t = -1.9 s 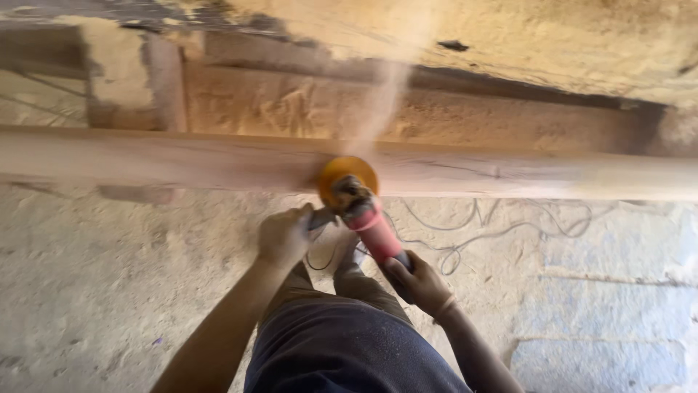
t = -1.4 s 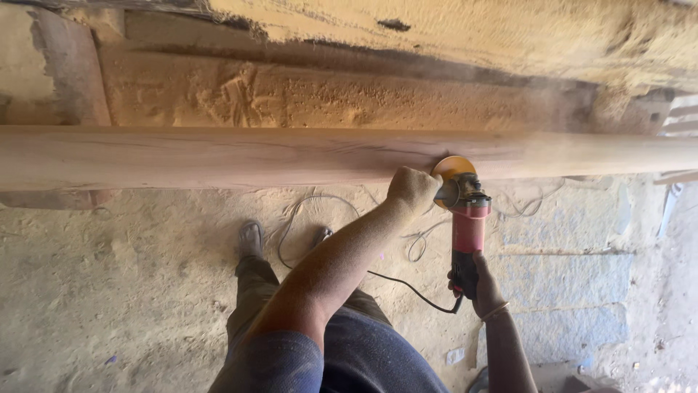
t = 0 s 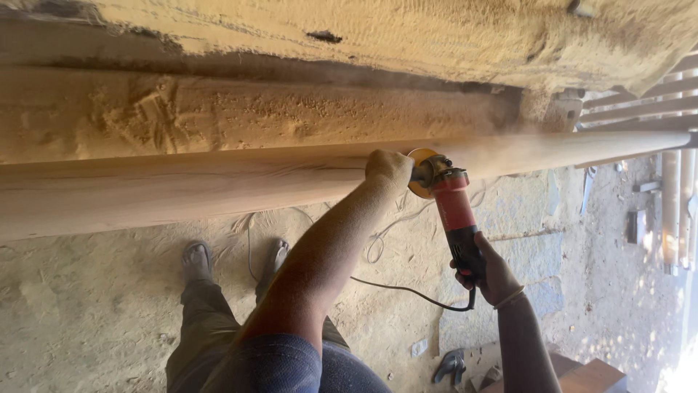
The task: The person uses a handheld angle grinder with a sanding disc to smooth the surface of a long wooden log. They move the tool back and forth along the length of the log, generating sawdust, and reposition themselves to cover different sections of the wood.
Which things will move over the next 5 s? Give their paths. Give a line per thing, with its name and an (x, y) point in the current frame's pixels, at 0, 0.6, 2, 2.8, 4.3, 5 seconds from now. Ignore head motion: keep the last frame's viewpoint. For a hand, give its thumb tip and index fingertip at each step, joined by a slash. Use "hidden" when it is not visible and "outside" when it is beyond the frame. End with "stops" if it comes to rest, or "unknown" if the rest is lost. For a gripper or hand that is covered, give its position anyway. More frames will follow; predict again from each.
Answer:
red and black corded angle grinder with yellow disc: (453, 203) (191, 208) (276, 198) (187, 230) (255, 266) (428, 233)
left hand: (393, 172)/(389, 169) (117, 223)/(116, 215) (192, 185)/(192, 184) (102, 241)/(105, 229) (186, 282)/(183, 277) (379, 217)/(378, 219)
right hand: (478, 234)/(457, 249) (247, 241)/(235, 241) (334, 228)/(319, 249) (248, 272)/(236, 272) (281, 298)/(292, 271) (437, 256)/(423, 264)

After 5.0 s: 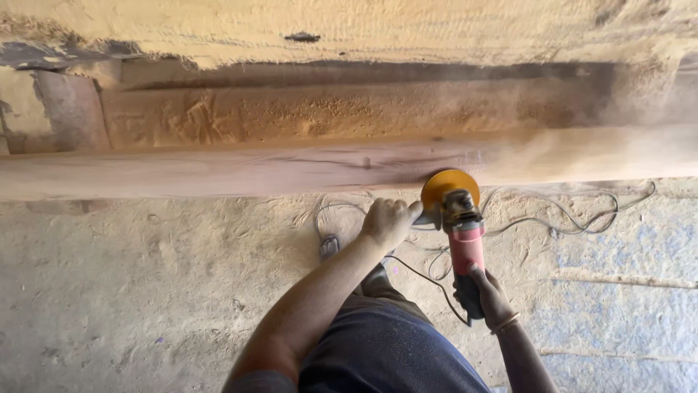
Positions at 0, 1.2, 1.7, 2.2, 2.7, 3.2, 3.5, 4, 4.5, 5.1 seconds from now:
red and black corded angle grinder with yellow disc: (465, 238) (417, 217) (496, 232) (563, 236) (501, 226) (427, 234) (351, 231) (528, 236) (601, 233) (337, 225)
left hand: (406, 211)/(404, 213) (358, 218)/(357, 213) (431, 226)/(434, 219) (503, 202)/(496, 205) (434, 223)/(438, 217) (382, 249)/(367, 243) (305, 253)/(297, 256) (449, 233)/(454, 218) (518, 204)/(516, 204) (283, 253)/(274, 243)
right hand: (473, 266)/(459, 273) (439, 250)/(445, 250) (519, 261)/(512, 263) (580, 261)/(557, 276) (527, 255)/(520, 268) (455, 266)/(460, 273) (402, 265)/(403, 259) (566, 272)/(548, 281) (630, 260)/(603, 279) (382, 252)/(378, 261)

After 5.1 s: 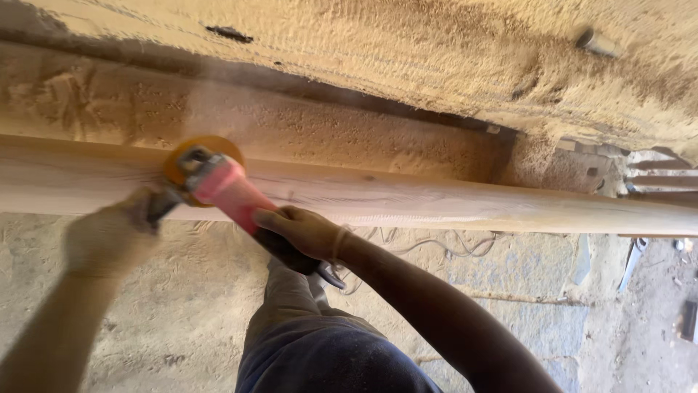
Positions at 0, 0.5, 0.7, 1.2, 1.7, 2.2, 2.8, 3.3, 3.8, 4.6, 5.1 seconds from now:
red and black corded angle grinder with yellow disc: (228, 189) (412, 217) (499, 243) (269, 203) (307, 192) (444, 233) (158, 200) (345, 232) (402, 258) (232, 235) (390, 258)
left hand: (163, 213)/(157, 202) (345, 193)/(338, 193) (438, 203)/(438, 199) (212, 216)/(209, 206) (252, 197)/(253, 186) (400, 192)/(394, 198) (118, 232)/(104, 229) (289, 218)/(292, 213) (355, 226)/(355, 226) (187, 248)/(184, 245) (347, 231)/(346, 229)
right hand: (264, 215)/(268, 230) (443, 252)/(420, 265) (519, 273)/(485, 279) (309, 227)/(298, 226) (343, 222)/(328, 213) (458, 266)/(430, 272) (201, 220)/(210, 207) (364, 274)/(360, 257) (393, 289)/(391, 290) (260, 276)/(279, 249) (388, 284)/(388, 279)

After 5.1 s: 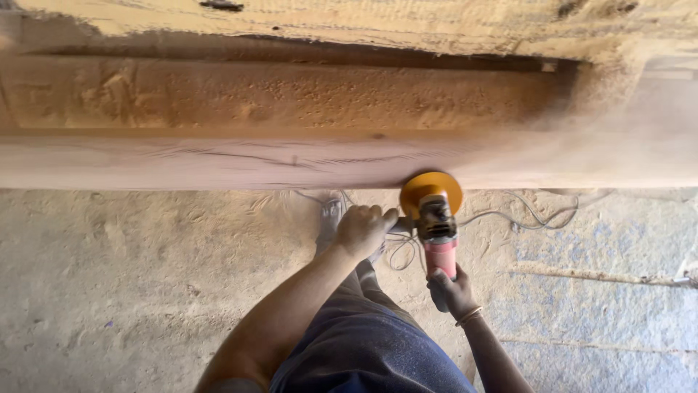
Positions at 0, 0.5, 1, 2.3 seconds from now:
red and black corded angle grinder with yellow disc: (438, 242) (484, 225) (261, 206) (247, 183)
left hand: (389, 216)/(388, 214) (435, 197)/(430, 200) (233, 236)/(223, 229) (219, 214)/(208, 208)
right hand: (437, 270)/(437, 263) (478, 251)/(469, 252) (297, 241)/(316, 232) (281, 225)/(299, 202)

